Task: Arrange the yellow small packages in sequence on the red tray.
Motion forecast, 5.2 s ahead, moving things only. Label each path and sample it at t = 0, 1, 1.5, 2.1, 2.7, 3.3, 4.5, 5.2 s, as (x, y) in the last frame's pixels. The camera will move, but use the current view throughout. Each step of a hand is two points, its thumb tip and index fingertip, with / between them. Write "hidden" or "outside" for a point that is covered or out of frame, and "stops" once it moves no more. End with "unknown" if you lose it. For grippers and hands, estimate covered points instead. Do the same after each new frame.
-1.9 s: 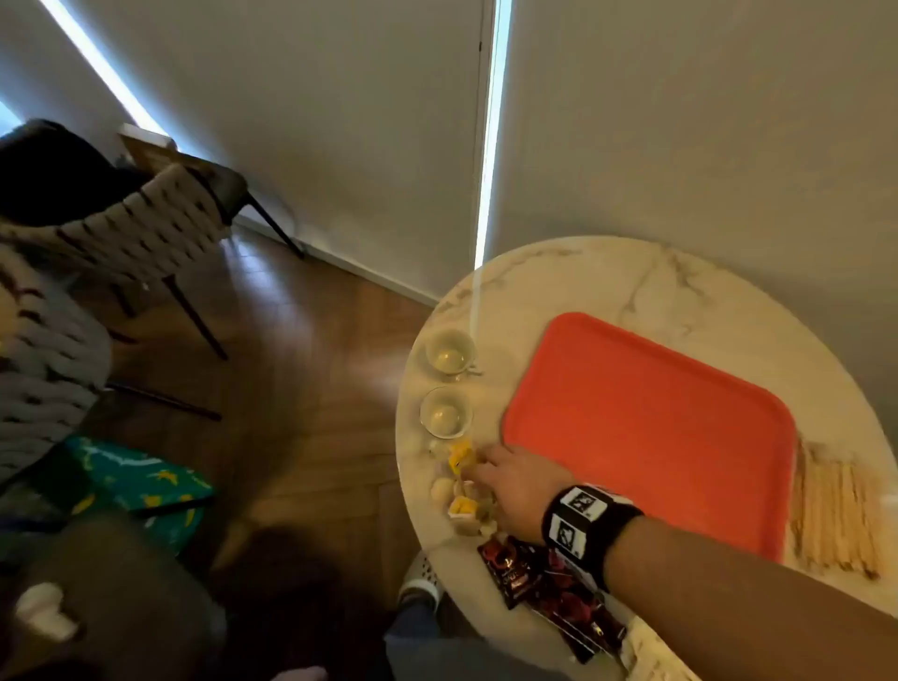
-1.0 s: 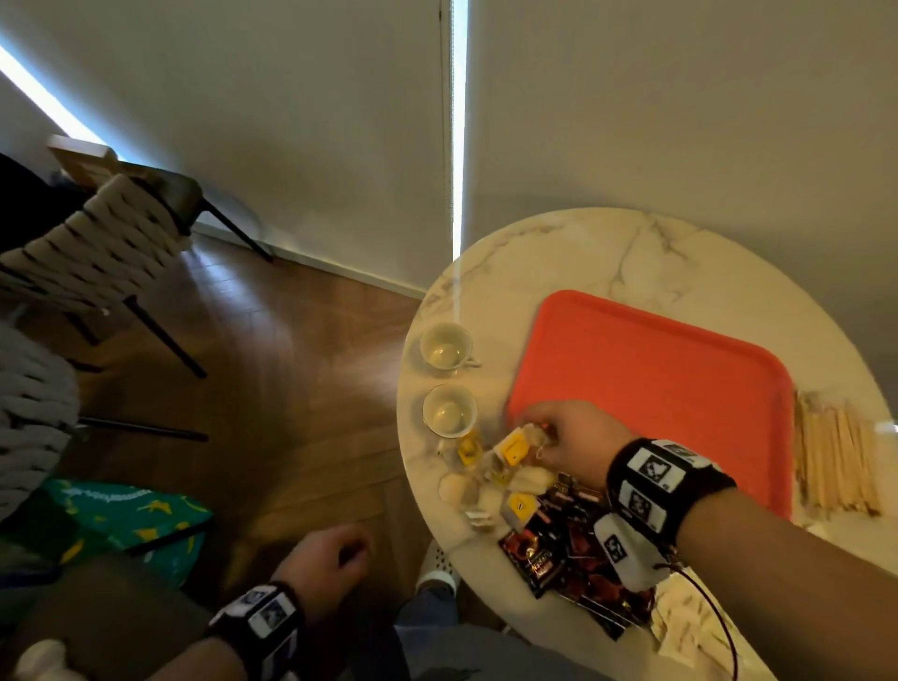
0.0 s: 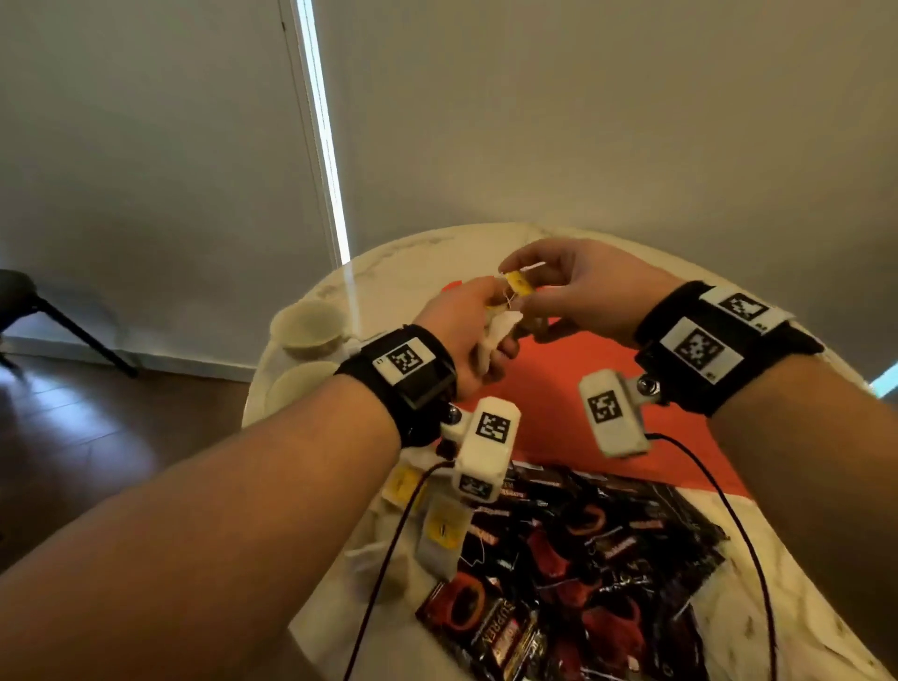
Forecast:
bunch of yellow-tagged tea bags: (505, 312) (488, 211) (505, 228) (471, 214) (399, 175) (400, 198) (415, 233) (432, 215)
yellow-tagged tea bag: hidden hidden hidden (543, 192) (480, 281) (468, 291) stops
left hand: (503, 296)/(520, 314) (514, 205)/(513, 235) (565, 246)/(532, 250) (520, 228)/(502, 233) (428, 190)/(422, 202) (422, 208)/(420, 222) (442, 225)/(444, 257) (484, 232)/(460, 233)
right hand: (514, 308)/(501, 278) (584, 240)/(605, 213) (562, 221)/(567, 210) (552, 185)/(558, 189) (486, 290)/(495, 284) (488, 286)/(483, 291) (462, 344)/(481, 343) (499, 229)/(501, 230)

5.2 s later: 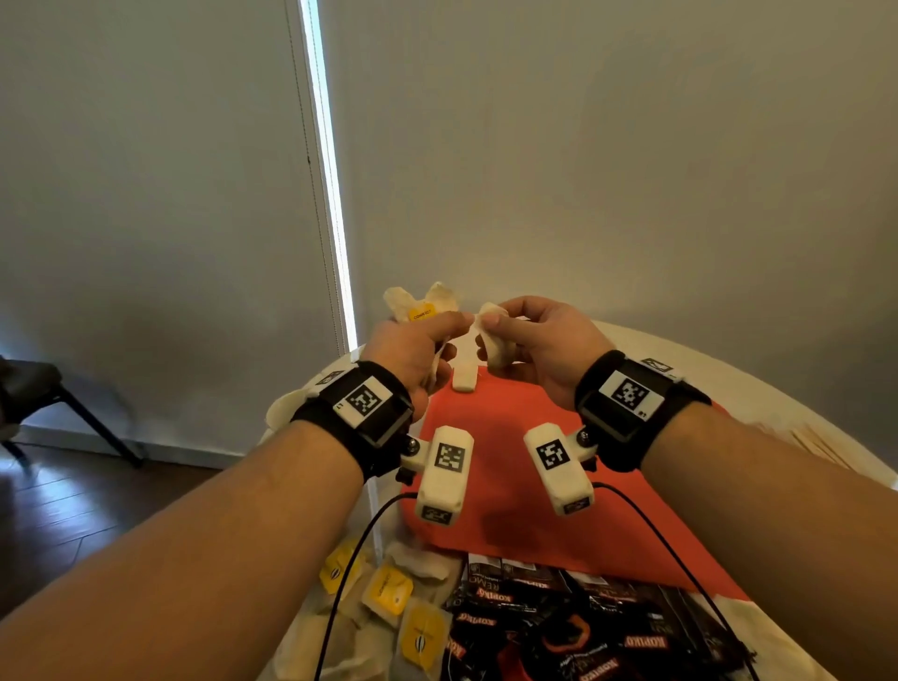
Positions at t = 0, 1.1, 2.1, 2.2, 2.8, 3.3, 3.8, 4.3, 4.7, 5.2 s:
bunch of yellow-tagged tea bags: (422, 306) (402, 294) (406, 298) (405, 300) (413, 304) (423, 326) (420, 322) (401, 321) (379, 314) (378, 317)
yellow-tagged tea bag: (494, 334) (459, 373) (454, 384) (454, 384) (454, 384) (454, 384) (454, 384) (454, 384) (454, 384) hidden
yellow-tagged tea bag: hidden hidden hidden hidden hidden (480, 309) (507, 342) (468, 320) (468, 373) (455, 392)
left hand: (471, 320)/(449, 322) (439, 314)/(425, 317) (443, 322)/(423, 325) (441, 321)/(422, 325) (445, 332)/(447, 337) (470, 333)/(477, 342) (478, 319)/(472, 336) (454, 332)/(434, 332) (421, 326)/(409, 330) (419, 329)/(413, 336)
right hand: (484, 317)/(487, 318) (465, 385)/(472, 372) (483, 377)/(480, 381) (484, 371)/(480, 373) (479, 339)/(477, 342) (499, 300)/(497, 302) (503, 339)/(510, 326) (476, 337)/(481, 305) (480, 392)/(487, 373) (460, 402)/(464, 392)

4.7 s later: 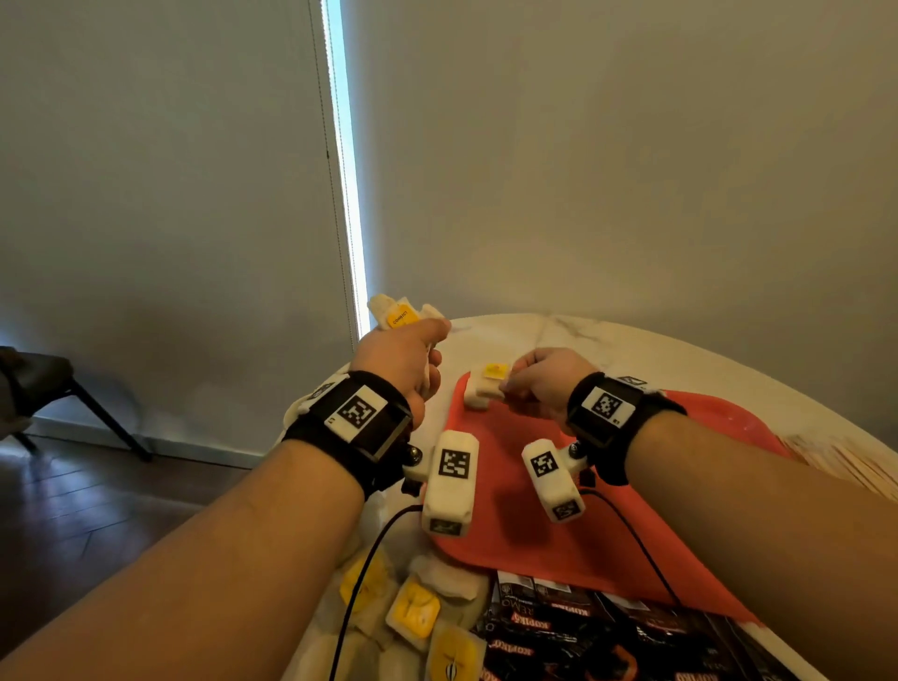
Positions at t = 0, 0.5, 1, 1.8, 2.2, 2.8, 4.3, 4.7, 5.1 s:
bunch of yellow-tagged tea bags: (403, 315) (401, 318) (432, 338) (461, 325) (442, 323) (386, 311) (486, 336) (491, 333) (459, 327)
yellow-tagged tea bag: (492, 378) (477, 396) stops
yellow-tagged tea bag: hidden hidden hidden (536, 332) (497, 327) (475, 412) hidden hidden hidden
yellow-tagged tea bag: hidden hidden hidden hidden hidden hidden (542, 356) (539, 355) (517, 345)
left hand: (446, 328)/(433, 332) (444, 331)/(437, 339) (487, 358)/(480, 355) (517, 322)/(503, 344) (489, 336)/(479, 337) (431, 322)/(421, 333) (532, 336)/(518, 349) (532, 357)/(524, 356) (506, 345)/(496, 343)
right hand: (505, 398)/(513, 378) (482, 408)/(487, 397) (498, 334)/(491, 350) (534, 313)/(534, 309) (512, 344)/(516, 315) (487, 428)/(490, 416) (543, 367)/(553, 360) (555, 365)/(563, 335) (525, 335)/(528, 334)

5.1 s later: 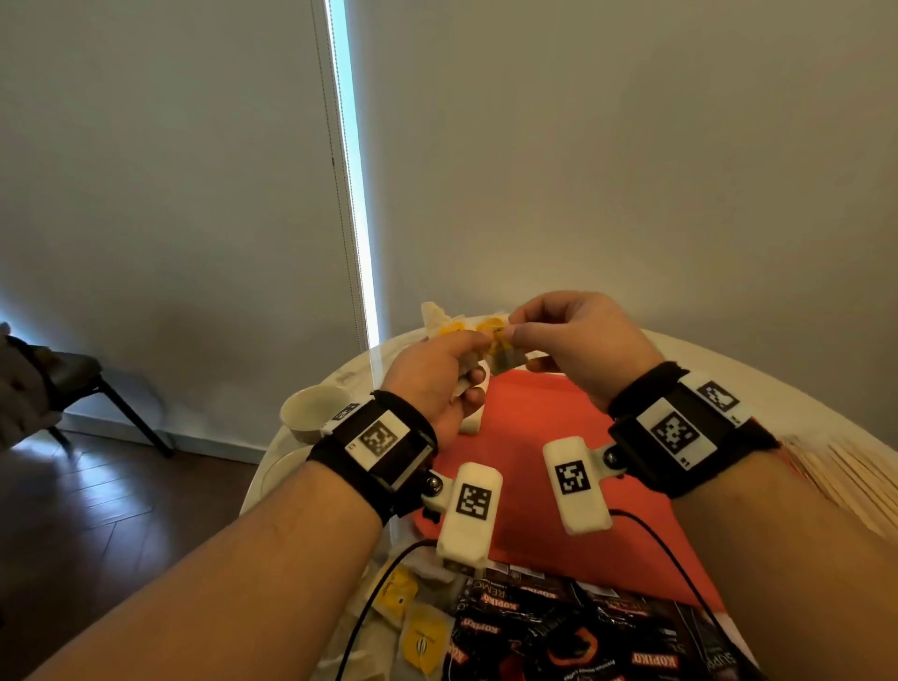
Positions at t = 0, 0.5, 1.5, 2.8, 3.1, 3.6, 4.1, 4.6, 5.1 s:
bunch of yellow-tagged tea bags: (443, 323) (378, 311) (439, 370) (420, 326) (410, 319) (405, 317) (385, 318) (385, 326) (420, 353)
yellow-tagged tea bag: (498, 340) (476, 394) (456, 426) (456, 426) (456, 426) (456, 426) hidden hidden hidden
yellow-tagged tea bag: hidden hidden hidden (473, 345) (465, 326) (457, 333) (464, 421) (461, 428) (461, 429)
left hand: (489, 340)/(480, 338) (419, 327)/(414, 331) (443, 349)/(460, 365) (462, 339)/(465, 333) (452, 318)/(447, 322) (442, 320)/(437, 325) (422, 327)/(413, 328) (419, 337)/(411, 336) (447, 393)/(436, 385)
right hand: (505, 329)/(507, 329) (486, 403)/(491, 393) (465, 347)/(462, 360) (482, 353)/(489, 328) (465, 340)/(464, 327) (464, 343)/(465, 343) (476, 431)/(478, 435) (472, 439)/(478, 444) (470, 379)/(473, 381)

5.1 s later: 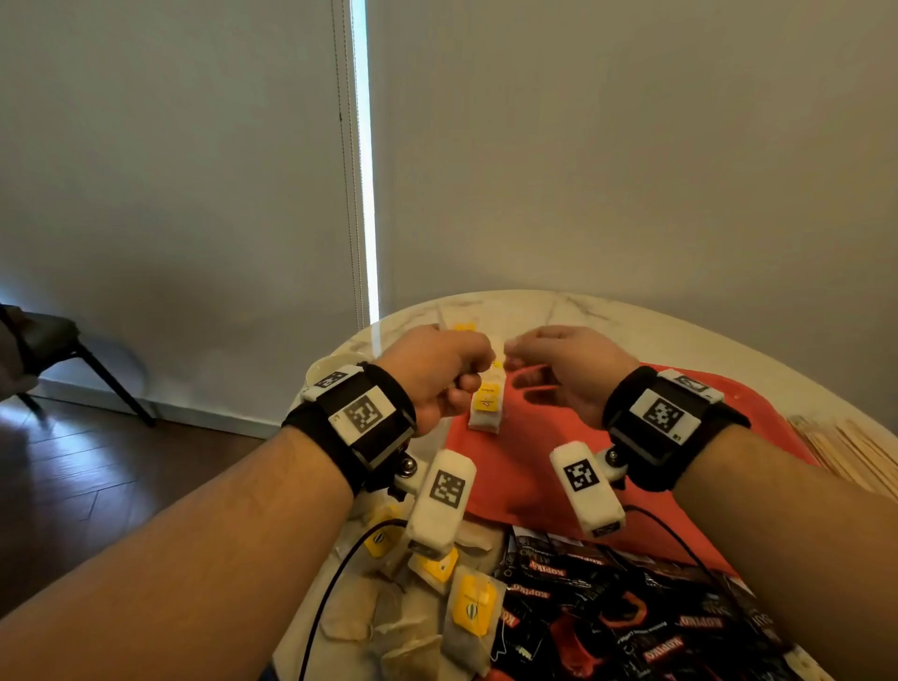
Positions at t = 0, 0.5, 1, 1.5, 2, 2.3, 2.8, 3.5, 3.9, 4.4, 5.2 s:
bunch of yellow-tagged tea bags: (459, 322) (472, 344) (452, 304) (419, 302) (417, 307) (444, 322) (495, 351) hidden hidden hidden hidden
yellow-tagged tea bag: hidden (538, 321) (515, 331) (495, 417) (480, 430) stops
yellow-tagged tea bag: hidden hidden hidden hidden hidden hidden hidden (498, 333) (477, 344) (486, 402) (478, 445)
left hand: (484, 364)/(476, 355) (533, 373)/(512, 365) (496, 327)/(490, 325) (454, 325)/(449, 326) (452, 330)/(445, 329) (471, 379)/(467, 363) (514, 398)/(504, 374) (562, 349)/(518, 335) (495, 347)/(494, 366) (453, 332)/(452, 336) (443, 371)/(434, 345)
right hand: (505, 350)/(506, 353) (541, 321)/(546, 318) (523, 340)/(525, 317) (508, 431)/(511, 413) (497, 442)/(503, 429) (511, 398)/(511, 402) (533, 343)/(531, 362) (521, 321)/(519, 328) (500, 358)/(517, 333) (504, 428)/(516, 401) (483, 447)/(485, 448)

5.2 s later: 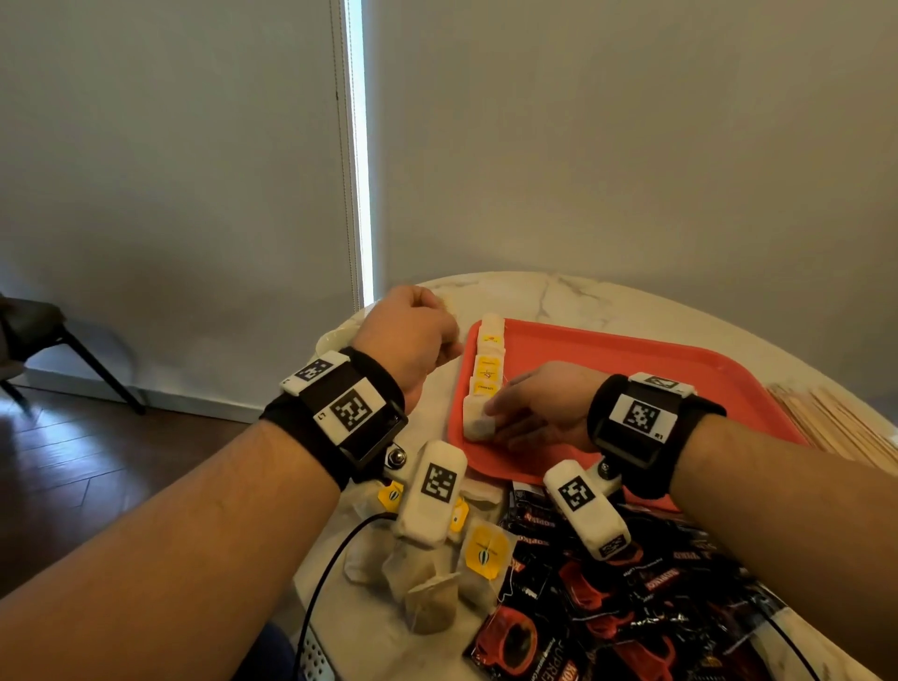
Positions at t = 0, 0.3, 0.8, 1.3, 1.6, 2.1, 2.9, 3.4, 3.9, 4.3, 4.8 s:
yellow-tagged tea bag: hidden (476, 328) (490, 301) (498, 323) (489, 423) (479, 432) (475, 432) (475, 432) (475, 432) (475, 432) hidden
left hand: (451, 339)/(443, 314) (503, 362)/(466, 311) (530, 333)/(498, 298) (496, 344)/(471, 299) (486, 332)/(464, 317) (507, 349)/(484, 340) (519, 352)/(500, 351) (506, 329)/(492, 335) (501, 308)/(481, 318) (488, 293)/(493, 293) (415, 610)/(364, 545)
right hand: (488, 412)/(489, 414) (488, 314)/(496, 333) (509, 287)/(508, 308) (520, 345)/(532, 322) (510, 436)/(513, 422) (506, 423)/(502, 421) (513, 409)/(507, 415) (523, 356)/(515, 375) (525, 323)/(514, 343) (498, 328)/(494, 327) (480, 577)/(389, 466)

